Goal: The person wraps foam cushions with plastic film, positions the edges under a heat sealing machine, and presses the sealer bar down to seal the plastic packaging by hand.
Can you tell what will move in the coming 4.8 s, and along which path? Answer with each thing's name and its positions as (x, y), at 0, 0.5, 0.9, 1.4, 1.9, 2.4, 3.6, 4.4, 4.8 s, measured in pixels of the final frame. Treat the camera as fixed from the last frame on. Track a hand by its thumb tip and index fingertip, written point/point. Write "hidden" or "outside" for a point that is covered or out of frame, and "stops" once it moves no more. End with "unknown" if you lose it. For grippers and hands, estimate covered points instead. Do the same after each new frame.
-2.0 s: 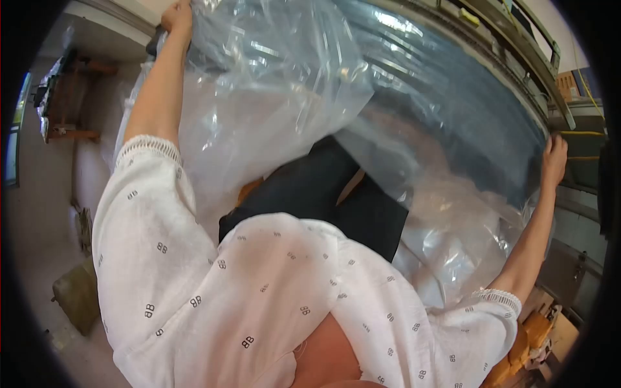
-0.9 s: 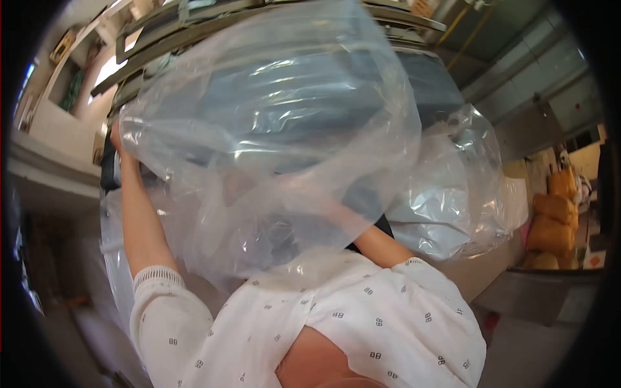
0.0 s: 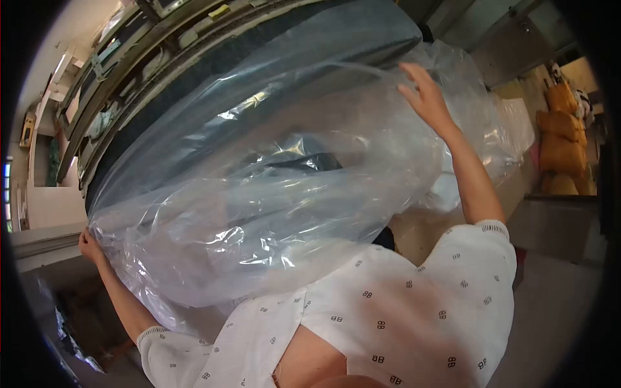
clear plastic film: (281, 175) (274, 185) (272, 157) (273, 148) (223, 152) (237, 141) (238, 110) (299, 141) (275, 151)
left hand: (85, 226)/(86, 228) (90, 217)/(90, 222) (90, 218)/(90, 221) (86, 273)/(85, 269) (67, 265)/(65, 262) (83, 178)/(84, 177) (65, 198)/(67, 199) (281, 39)/(283, 50) (108, 236)/(111, 238)
right hand: (398, 93)/(403, 68) (368, 115)/(375, 100) (392, 40)/(387, 42) (330, 10)/(335, 9) outside outside outside (352, 17)/(353, 8) (347, 41)/(349, 22)

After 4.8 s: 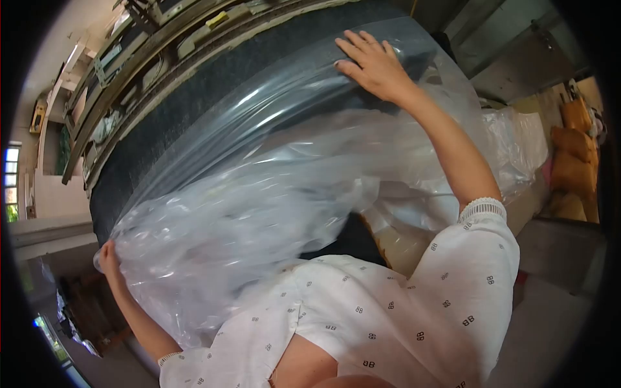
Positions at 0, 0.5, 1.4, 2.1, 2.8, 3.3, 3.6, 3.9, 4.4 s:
clear plastic film: (267, 175) (232, 205) (241, 204) (246, 180) (248, 193) (226, 170) (200, 168) (195, 169) (190, 170)
long metal heat sealer bar: (170, 35) (170, 35) (170, 35) (170, 35) (170, 35) (170, 35) (170, 35) (170, 35) (176, 61)
left hand: (109, 239)/(113, 241) (96, 191)/(97, 194) (101, 195)/(103, 194) (95, 211)/(95, 206) (92, 272)/(92, 267) (96, 183)/(95, 182) (93, 165)/(93, 165) (92, 161)/(94, 167) (87, 172)/(89, 171)
right hand: (348, 58)/(352, 34) (397, 25)/(405, 18) (468, 94)/(462, 103) (366, 63)/(367, 45) (354, 37)/(355, 29) outside outside outside outside

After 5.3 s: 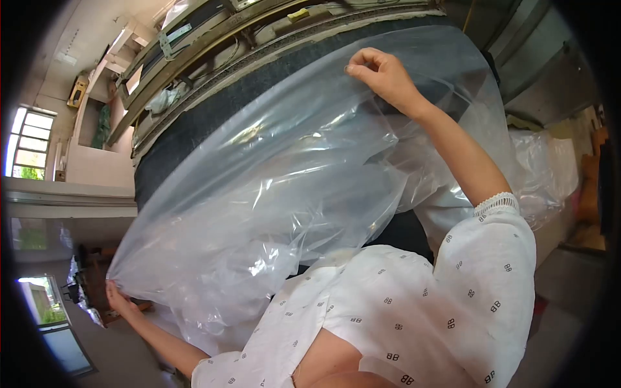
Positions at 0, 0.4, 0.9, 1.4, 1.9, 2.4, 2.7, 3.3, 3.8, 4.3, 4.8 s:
clear plastic film: (291, 175) (319, 180) (369, 135) (376, 119) (355, 126) (284, 166) (291, 184) (222, 188) (273, 155) (342, 153) (373, 161)
left hand: (109, 279)/(109, 276) (176, 151)/(173, 136) (377, 57)/(384, 48) (344, 43)/(344, 40) (127, 207)/(125, 208) (126, 182)/(126, 183) (123, 190)/(125, 188) (123, 190)/(124, 189) (123, 188)/(124, 188) (129, 173)/(130, 173) (130, 191)/(129, 191)
right hand: (353, 68)/(357, 72) (367, 87)/(360, 70) (398, 94)/(386, 65) (417, 67)/(402, 53) (453, 46)/(459, 42) (427, 10)/(433, 11) (310, 221)/(303, 205) outside unknown

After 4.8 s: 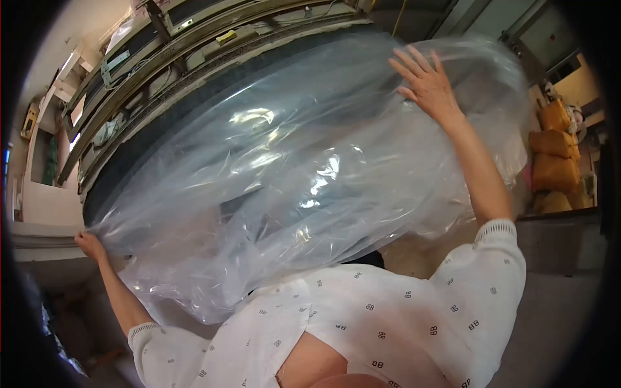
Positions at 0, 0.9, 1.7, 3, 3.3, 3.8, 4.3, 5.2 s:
clear plastic film: (301, 175) (274, 177) (214, 189) (194, 177) (185, 182) (176, 214) (176, 221) (195, 217)
long metal heat sealer bar: (180, 48) (180, 48) (180, 48) (193, 74) (181, 46) stops
left hand: (81, 229)/(80, 229) (71, 264)/(71, 262) (82, 199)/(83, 198) (73, 197)/(78, 196) (64, 200)/(69, 195) (64, 252)/(65, 247) (71, 258)/(72, 253) (75, 280)/(79, 280)
right hand: (414, 77)/(414, 56) (332, 49)/(334, 48) (366, 19)/(368, 17) (364, 1)/(369, 7) (365, 2)/(368, 7) (382, 41)/(387, 43) (366, 56)/(371, 49) (389, 53)/(394, 45)

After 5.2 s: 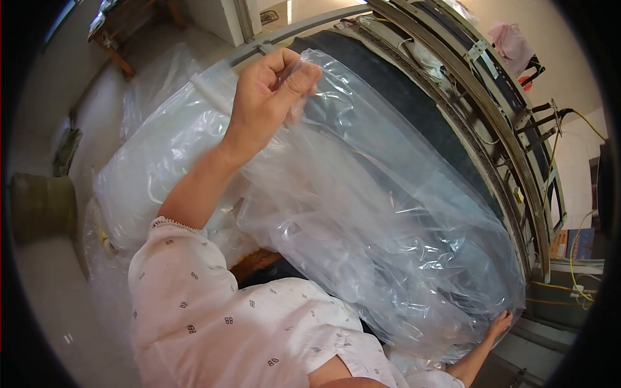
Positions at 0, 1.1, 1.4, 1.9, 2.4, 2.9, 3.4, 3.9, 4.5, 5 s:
clear plastic film: (383, 218) (455, 309) (466, 315) (468, 316) (461, 295) (439, 287) (408, 280) (431, 252) (428, 229) (441, 230)
long metal heat sealer bar: (495, 116) (495, 116) (495, 116) (495, 116) (495, 116) (495, 116) (495, 116) (495, 116) (495, 116) (497, 167)
left hand: (311, 69)/(309, 77) (483, 214)/(482, 205) (490, 223)/(486, 220) (488, 222)/(484, 218) (480, 240)/(476, 238) (374, 203)/(370, 204) (293, 187)/(294, 186) (417, 83)/(412, 81) (438, 84)/(427, 79) (437, 80)/(420, 75)
right hand: (505, 312)/(510, 312) (494, 343)/(494, 336) (500, 342)/(497, 340) (503, 344)/(500, 343) (521, 305)/(523, 302) (507, 254)/(507, 256) (495, 246)/(498, 244) (532, 250)/(531, 252) (523, 237)/(525, 242) (531, 246)/(526, 254)

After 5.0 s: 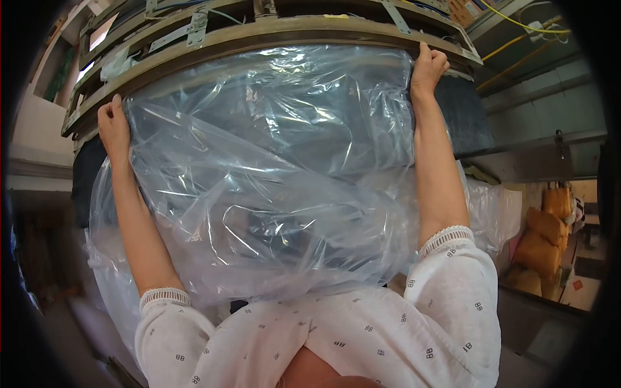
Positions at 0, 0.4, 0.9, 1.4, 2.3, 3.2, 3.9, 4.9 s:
clear plastic film: (272, 175) (276, 179) (418, 298) (425, 330) (365, 360) (387, 304) (335, 190) (222, 217)
long metal heat sealer bar: (277, 32) (303, 28) stops
left hand: (118, 96)/(116, 106) (87, 126)/(93, 123) (484, 219)/(525, 195) (472, 280)/(486, 267) (402, 328)/(412, 335) (39, 179)/(41, 168) (67, 229)/(65, 227) (64, 178)/(66, 178)
right hand: (421, 42)/(427, 54) (422, 74)/(423, 80) (505, 246)/(494, 238) (479, 283)/(481, 277) (419, 327)/(419, 323) (563, 226)/(565, 213) (484, 122)/(494, 113) (298, 250)/(305, 223)

